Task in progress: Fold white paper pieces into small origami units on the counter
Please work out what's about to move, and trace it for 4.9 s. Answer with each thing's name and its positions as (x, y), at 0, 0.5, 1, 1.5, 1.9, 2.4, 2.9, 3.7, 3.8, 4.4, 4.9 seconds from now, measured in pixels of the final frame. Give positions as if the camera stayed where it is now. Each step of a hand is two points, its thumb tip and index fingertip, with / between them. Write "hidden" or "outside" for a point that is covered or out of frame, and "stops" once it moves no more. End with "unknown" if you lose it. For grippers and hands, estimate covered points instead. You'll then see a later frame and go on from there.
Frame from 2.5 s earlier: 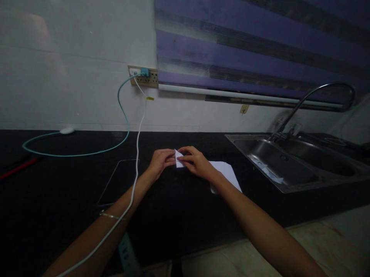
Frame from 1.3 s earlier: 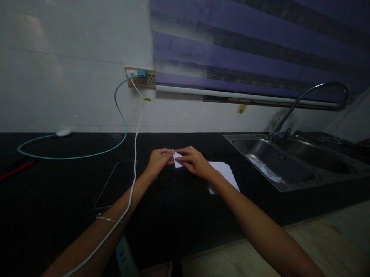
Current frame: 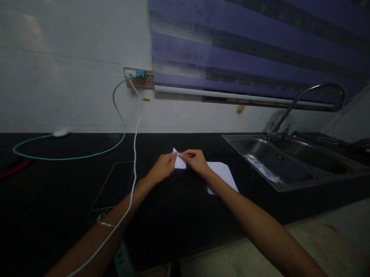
left hand: (179, 153)/(178, 164) (178, 153)/(177, 164) (179, 155)/(176, 164) (178, 154)/(178, 164) (179, 153)/(177, 164) (175, 149)/(173, 161) (176, 149)/(177, 156) (178, 154)/(177, 157) (178, 154)/(177, 157) (180, 156)/(178, 164) (176, 150)/(175, 158)
right hand: (179, 155)/(179, 157) (179, 156)/(179, 156) (178, 156)/(180, 156) (178, 154)/(178, 159) (177, 157)/(178, 161) (176, 160)/(177, 163) (179, 156)/(179, 157) (177, 157)/(177, 158) (177, 157)/(177, 157) (178, 158)/(179, 157) (183, 153)/(186, 149)

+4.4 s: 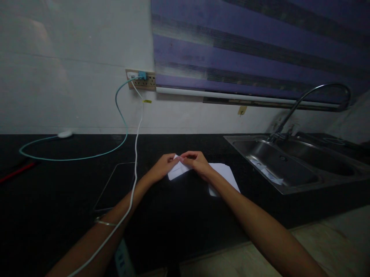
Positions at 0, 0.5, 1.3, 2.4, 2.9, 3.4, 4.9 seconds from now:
folded white paper: (178, 168) (178, 158) (179, 156) (180, 154) (181, 161) (183, 164) (182, 159)
left hand: (182, 158)/(179, 165) (178, 151)/(176, 159) (179, 160)/(178, 166) (180, 158)/(179, 165) (180, 159)/(176, 150) (182, 163)/(180, 161) (179, 158)/(182, 155)
right hand: (179, 159)/(180, 158) (185, 154)/(187, 150) (183, 156)/(183, 145) (183, 156)/(184, 157) (183, 160)/(182, 157) (183, 165)/(181, 160) (186, 158)/(184, 155)

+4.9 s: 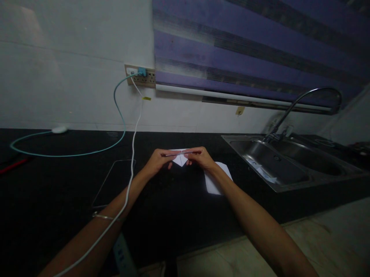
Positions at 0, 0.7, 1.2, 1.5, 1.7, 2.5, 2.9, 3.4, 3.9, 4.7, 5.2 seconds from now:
folded white paper: (180, 157) (178, 157) (177, 156) (179, 158) (179, 159) (178, 154) (178, 151) (178, 150) (179, 148) (178, 151) (179, 154)
left hand: (178, 156)/(181, 154) (177, 152)/(177, 157) (178, 157)/(175, 163) (180, 158)/(173, 167) (179, 157)/(174, 168) (176, 151)/(174, 159) (176, 152)/(177, 151) (176, 151)/(177, 153) (177, 151)/(174, 145) (179, 152)/(175, 165) (182, 158)/(173, 174)
right hand: (185, 156)/(182, 153) (186, 158)/(181, 155) (190, 151)/(186, 142) (179, 157)/(181, 158) (181, 156)/(183, 158) (185, 151)/(183, 152) (184, 150)/(183, 148) (184, 150)/(184, 151) (184, 150)/(187, 145) (184, 148)/(185, 150) (185, 148)/(186, 152)

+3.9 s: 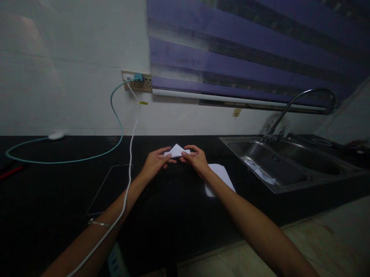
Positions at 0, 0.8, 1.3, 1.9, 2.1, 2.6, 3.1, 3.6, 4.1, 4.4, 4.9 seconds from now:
folded white paper: (177, 152) (175, 155) (177, 157) (180, 154) (174, 165) (171, 157) (172, 160) (169, 160) (170, 161) (170, 163) (175, 148)
left hand: (175, 155)/(172, 148) (176, 155)/(172, 168) (180, 161)/(170, 178) (177, 157)/(180, 170) (173, 152)/(182, 166) (169, 151)/(175, 160) (173, 157)/(180, 161) (173, 154)/(177, 164) (174, 156)/(173, 167) (175, 156)/(176, 168) (172, 154)/(177, 155)
right hand: (182, 153)/(185, 148) (182, 151)/(182, 153) (183, 151)/(183, 155) (186, 148)/(185, 151) (181, 154)/(180, 156) (180, 156)/(181, 151) (181, 154)/(183, 153) (180, 156)/(178, 151) (178, 158)/(178, 155) (179, 160)/(178, 159) (183, 152)/(183, 152)

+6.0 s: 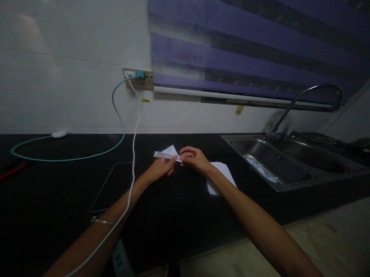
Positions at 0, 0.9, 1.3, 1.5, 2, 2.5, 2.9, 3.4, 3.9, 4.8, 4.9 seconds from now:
folded white paper: (168, 154) (169, 152) (178, 160) (178, 161) (178, 166) (177, 168) (176, 167) (177, 167) (177, 168) (181, 165) (180, 164)
left hand: (180, 155)/(171, 171) (173, 146)/(172, 155) (180, 157)/(182, 161) (180, 159)/(183, 161) (180, 158)/(184, 164) (179, 157)/(178, 166) (177, 156)/(178, 164) (178, 157)/(178, 165) (179, 157)/(179, 166) (182, 166)/(183, 162) (181, 165)/(182, 160)

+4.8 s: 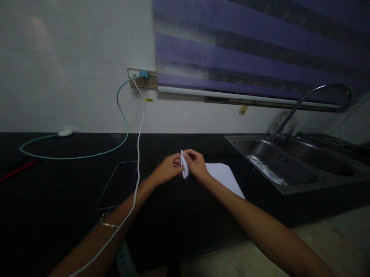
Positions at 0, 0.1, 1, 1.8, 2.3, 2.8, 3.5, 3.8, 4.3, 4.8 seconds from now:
folded white paper: (184, 165) (183, 164) (180, 160) (179, 160) (180, 162) (183, 159) (183, 156) (184, 157) (184, 161) (183, 160)
left hand: (185, 166)/(187, 162) (184, 165)/(186, 160) (178, 151)/(183, 157) (182, 155)/(184, 158) (183, 155)/(180, 164) (183, 156)/(183, 164) (185, 155)/(182, 166) (185, 154)/(184, 166) (185, 159)/(182, 169) (184, 158)/(180, 170)

